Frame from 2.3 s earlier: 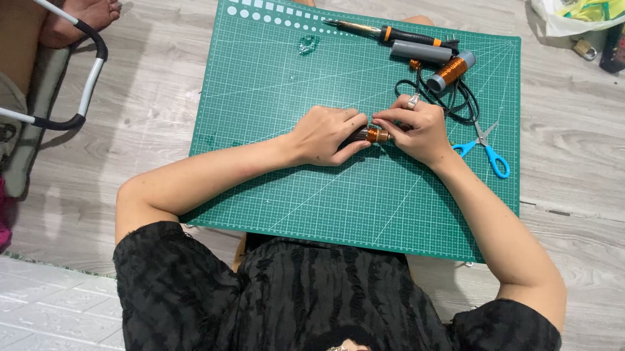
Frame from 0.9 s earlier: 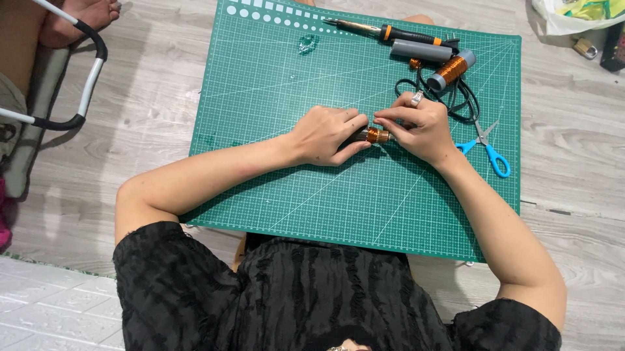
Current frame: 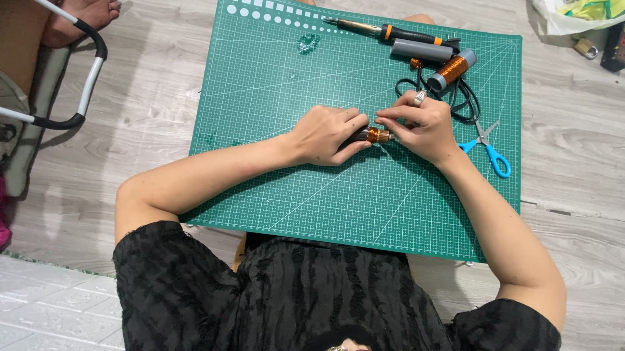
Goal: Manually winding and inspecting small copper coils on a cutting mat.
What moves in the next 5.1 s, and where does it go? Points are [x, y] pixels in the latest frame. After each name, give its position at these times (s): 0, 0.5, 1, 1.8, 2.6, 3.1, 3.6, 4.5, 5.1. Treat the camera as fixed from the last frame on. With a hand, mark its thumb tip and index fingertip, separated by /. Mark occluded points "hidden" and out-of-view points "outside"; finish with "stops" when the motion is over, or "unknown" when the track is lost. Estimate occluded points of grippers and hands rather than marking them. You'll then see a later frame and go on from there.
dark-handled tool wound with copper wire: [366, 135] [366, 135] [363, 112] [365, 116] [364, 119] [360, 104] [368, 132] [363, 110] [358, 98]
small copper wire coil: [416, 63] [416, 63] [416, 94] [423, 84] hidden hidden hidden hidden hidden
left hand: [366, 141]/[365, 124] [367, 143]/[365, 125] [368, 123]/[358, 109] [368, 126]/[367, 108] [368, 129]/[363, 109] [366, 113]/[360, 98] [368, 141]/[372, 119] [365, 119]/[359, 104] [362, 105]/[356, 95]
right hand: [381, 115]/[379, 116] [387, 109]/[385, 108] [382, 123]/[382, 127] [378, 122]/[369, 124] [380, 117]/[380, 121] [379, 116]/[378, 125] [379, 106]/[378, 108] [379, 112]/[378, 117] [386, 115]/[374, 119]

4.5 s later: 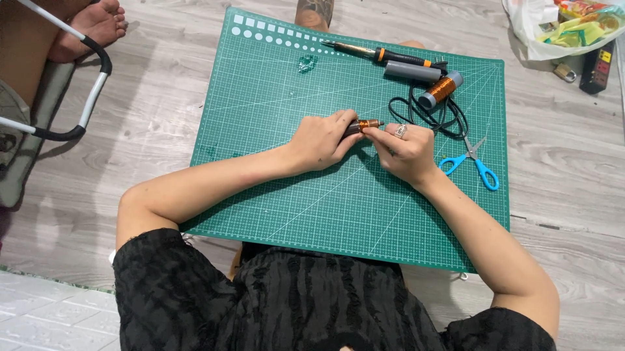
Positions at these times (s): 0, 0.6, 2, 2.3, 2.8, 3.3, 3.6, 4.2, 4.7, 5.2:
dark-handled tool wound with copper wire: [356, 127] [351, 116] [358, 148] [361, 164] [356, 133] [352, 123] [352, 125] [360, 148] [356, 138] [349, 125]
small copper wire coil: hidden hidden hidden [400, 140] hidden hidden hidden [396, 138] [391, 140] [388, 142]
left hand: [357, 136]/[353, 122] [355, 123]/[349, 114] [361, 157]/[365, 137] [364, 173]/[367, 154] [358, 142]/[350, 129] [357, 132]/[349, 119] [359, 133]/[352, 118] [364, 158]/[364, 139] [359, 146]/[354, 130] [355, 131]/[346, 120]

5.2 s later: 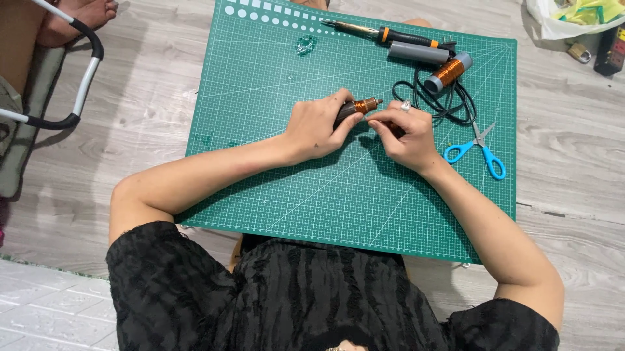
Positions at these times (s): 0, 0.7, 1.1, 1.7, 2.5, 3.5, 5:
dark-handled tool wound with copper wire: [353, 108] [362, 135] [365, 140] [358, 116] [360, 126] [365, 134] [359, 121]
left hand: [359, 115]/[349, 104] [366, 145]/[367, 127] [366, 148]/[365, 129] [362, 125]/[353, 111] [364, 133]/[362, 118] [370, 146]/[376, 119] [366, 130]/[363, 110]

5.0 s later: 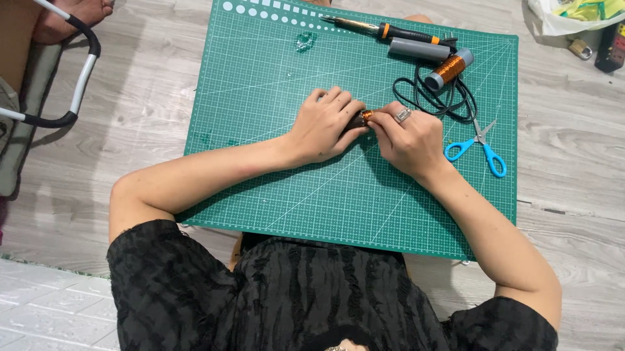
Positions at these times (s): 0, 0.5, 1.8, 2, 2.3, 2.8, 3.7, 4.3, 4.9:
dark-handled tool wound with copper wire: [359, 119] [353, 103] [365, 133] [367, 138] [367, 137] [368, 134] [363, 121] stops
left hand: [366, 127]/[363, 107] [363, 111]/[358, 97] [369, 144]/[370, 123] [372, 148]/[373, 126] [372, 149]/[378, 118] [373, 146]/[371, 121] [369, 129]/[365, 110] stops
right hand: [372, 116]/[377, 119] [374, 118]/[372, 125] [379, 112]/[375, 114] [382, 110]/[379, 112] [385, 110]/[380, 109] [393, 113]/[387, 116] [377, 126]/[374, 125] stops

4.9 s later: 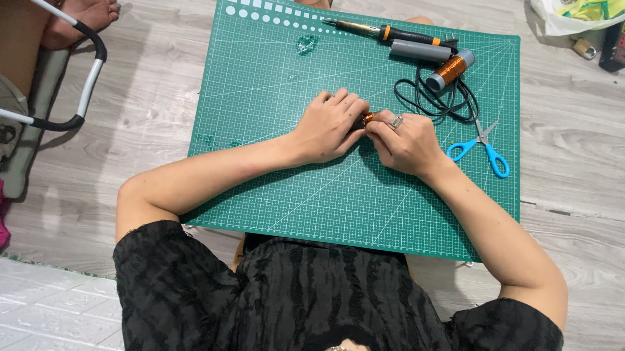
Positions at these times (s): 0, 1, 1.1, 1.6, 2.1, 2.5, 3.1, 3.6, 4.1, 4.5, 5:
dark-handled tool wound with copper wire: [362, 120] [359, 112] [359, 112] [359, 110] [354, 103] [361, 113] [364, 122] [370, 130] [370, 131] [369, 129] [363, 116]
small copper wire coil: hidden hidden hidden hidden [390, 120] hidden hidden hidden [394, 119] [401, 113] hidden
left hand: [368, 129]/[365, 110] [365, 120]/[361, 102] [364, 120]/[361, 102] [364, 118]/[360, 100] [361, 112]/[355, 94] [368, 121]/[366, 101] [371, 131]/[371, 113] [373, 137]/[370, 127] [366, 131]/[370, 122] [364, 131]/[371, 122] [368, 120]/[369, 109]
right hand: [372, 127]/[371, 127] [370, 120]/[373, 122] [370, 120]/[371, 123] [370, 120]/[374, 124] [375, 114]/[373, 116] [376, 112]/[375, 114] [380, 116]/[373, 116] [390, 103]/[389, 104] [391, 116]/[377, 117] [399, 120]/[388, 123] [386, 114]/[380, 106]

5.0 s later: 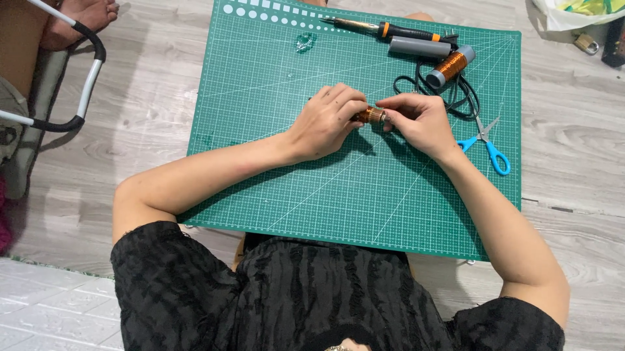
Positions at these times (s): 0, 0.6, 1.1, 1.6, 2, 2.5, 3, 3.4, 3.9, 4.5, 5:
dark-handled tool wound with copper wire: [362, 115] [354, 102] [360, 116] [366, 129] [367, 133] [362, 119] [362, 120] [362, 121] [353, 100] [360, 113] [362, 118]
left hand: [367, 119]/[368, 108] [363, 110]/[358, 94] [368, 122]/[369, 104] [372, 140]/[377, 120] [371, 145]/[376, 121] [370, 126]/[365, 107] [368, 126]/[362, 110] [368, 128]/[363, 109] [361, 107]/[360, 90] [365, 120]/[371, 100] [367, 127]/[374, 106]
right hand: [386, 112]/[379, 105] [382, 116]/[371, 129] [381, 115]/[379, 130] [380, 108]/[375, 102] [383, 105]/[386, 107] [375, 112]/[379, 118] [372, 116]/[378, 118] [373, 117]/[375, 117] [371, 117]/[369, 119] [379, 114]/[377, 113] [379, 117]/[376, 111]

